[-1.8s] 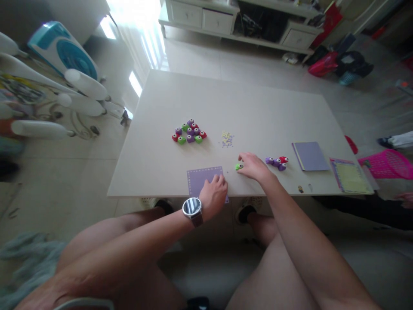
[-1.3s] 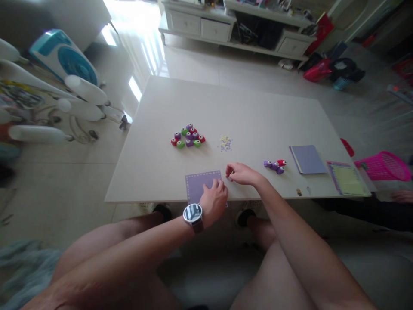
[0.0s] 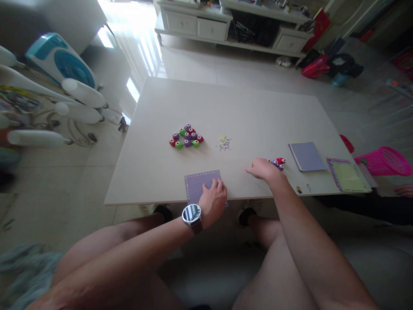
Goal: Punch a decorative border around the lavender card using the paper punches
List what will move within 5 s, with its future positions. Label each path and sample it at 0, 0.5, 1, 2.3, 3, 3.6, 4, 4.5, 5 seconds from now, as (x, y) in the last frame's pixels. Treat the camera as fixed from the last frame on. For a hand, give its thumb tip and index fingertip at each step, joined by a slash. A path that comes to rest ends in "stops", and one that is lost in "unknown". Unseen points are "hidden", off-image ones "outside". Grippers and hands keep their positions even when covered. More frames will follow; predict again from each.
green paper punch: (179, 145) (179, 145) (179, 145) (216, 168) (228, 166) stops
left hand: (225, 201)/(224, 186) (222, 192)/(224, 183) (190, 159)/(184, 148) (216, 171)/(219, 163) (208, 176)/(206, 166) (207, 180)/(207, 171) (207, 174)/(208, 174) (208, 171)/(211, 170) (209, 170)/(211, 170)
right hand: (248, 170)/(252, 171) (243, 169)/(247, 170) (226, 177)/(225, 174) (223, 173)/(217, 164) (228, 170)/(226, 167) (229, 171)/(226, 168) (233, 172)/(227, 170) stops

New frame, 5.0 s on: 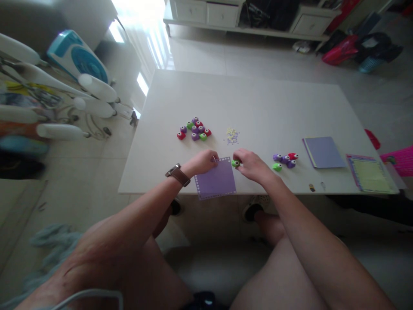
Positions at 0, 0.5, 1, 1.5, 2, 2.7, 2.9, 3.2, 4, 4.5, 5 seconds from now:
green paper punch: (236, 164) (235, 163) (235, 164) (235, 163) (235, 164) (231, 166) (229, 169) stops
left hand: (216, 164)/(218, 164) (216, 164)/(218, 164) (216, 164)/(218, 163) (216, 164)/(218, 163) (216, 164)/(218, 163) (215, 166)/(219, 166) (215, 168)/(219, 168) (216, 170)/(220, 166) (223, 166)/(219, 170) (231, 167)/(220, 170) (231, 168)/(221, 170)
right hand: (241, 165)/(236, 164) (240, 165)/(235, 165) (240, 165)/(235, 165) (241, 165)/(235, 164) (239, 166)/(235, 164) (236, 169)/(229, 168) (234, 170)/(228, 170) (233, 170)/(228, 171) (225, 171)/(233, 170) stops

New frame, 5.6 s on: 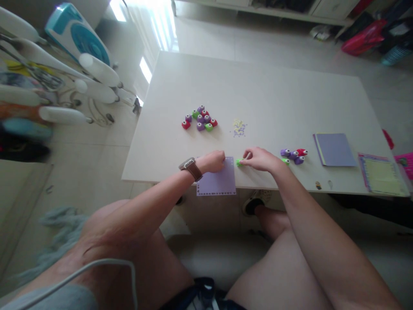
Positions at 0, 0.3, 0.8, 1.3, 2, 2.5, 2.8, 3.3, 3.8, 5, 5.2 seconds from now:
green paper punch: (239, 162) (240, 162) (245, 161) (244, 161) (250, 162) hidden hidden hidden (278, 161) stops
red paper punch: (186, 124) (186, 124) (186, 124) (186, 124) (186, 124) (186, 124) (186, 124) (209, 136) (236, 151) (240, 162) (239, 162)
left hand: (221, 164)/(222, 163) (220, 168)/(223, 163) (223, 173)/(225, 172) (226, 173)/(225, 173) (225, 175)/(224, 175) (227, 175)/(226, 174) (203, 142)/(201, 130) (191, 137)/(196, 137) (231, 156)/(237, 149) (218, 161)/(220, 158) (218, 161)/(220, 158)
right hand: (240, 163)/(243, 160) (240, 166)/(238, 161) (248, 163)/(245, 160) (246, 165)/(237, 163) (252, 161)/(245, 161) (268, 157)/(268, 158) (257, 153)/(259, 156) (254, 155)/(256, 156) (228, 156)/(228, 151) (239, 165)/(238, 163) (238, 166)/(237, 162)

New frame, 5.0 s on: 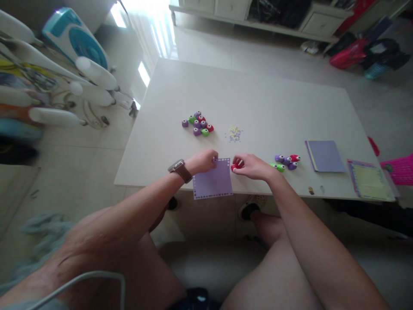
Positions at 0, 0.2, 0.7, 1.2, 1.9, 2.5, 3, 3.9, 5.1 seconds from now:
left hand: (214, 166)/(216, 163) (214, 166)/(216, 162) (215, 166)/(217, 162) (216, 166)/(220, 163) (223, 173)/(221, 171) (223, 174)/(221, 171) (235, 166)/(221, 171) (230, 171)/(221, 170) (222, 182)/(222, 170)
right hand: (234, 170)/(233, 168) (234, 171)/(233, 167) (234, 170)/(234, 167) (231, 171)/(231, 169) (230, 169)/(232, 169) (230, 170)/(231, 169) (230, 171)/(233, 167) (229, 171)/(233, 166) (243, 173)/(235, 170)

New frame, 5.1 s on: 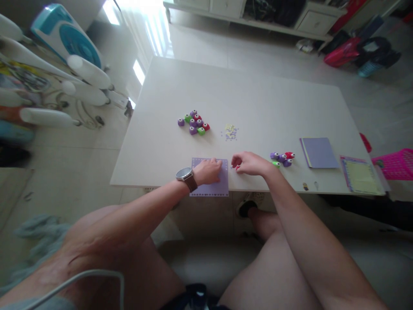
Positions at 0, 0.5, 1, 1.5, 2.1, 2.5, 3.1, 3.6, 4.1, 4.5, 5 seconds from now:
red paper punch: (236, 166) (240, 170) (245, 167) hidden hidden hidden hidden hidden hidden hidden hidden
purple paper punch: (193, 130) (193, 130) (193, 130) (193, 130) (193, 130) (193, 133) (221, 158) (230, 161) (234, 161) stops
left hand: (219, 180)/(219, 168) (219, 180)/(219, 168) (219, 180)/(219, 168) (219, 179)/(219, 169) (195, 146)/(197, 131) (194, 146)/(198, 138) (218, 160)/(227, 152) (216, 170)/(218, 155) (212, 170)/(212, 162) (211, 163)/(213, 159) (213, 163)/(214, 158)
right hand: (240, 170)/(232, 168) (239, 161)/(233, 150) (247, 169)/(240, 168) (267, 167)/(263, 168) (250, 159)/(251, 157) (248, 160)/(249, 157) (228, 163)/(224, 155) (233, 164)/(229, 164) (239, 164)/(233, 164) stops

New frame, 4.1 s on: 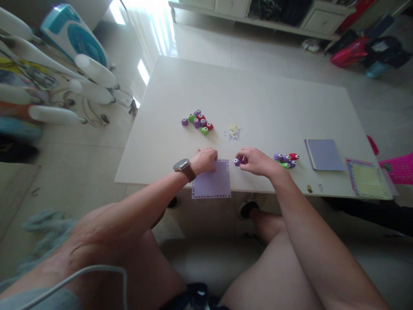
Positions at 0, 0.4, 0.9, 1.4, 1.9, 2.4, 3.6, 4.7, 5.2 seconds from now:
lavender card with punched border: (211, 178) (213, 173) stops
left hand: (215, 170)/(215, 162) (214, 163)/(216, 159) stops

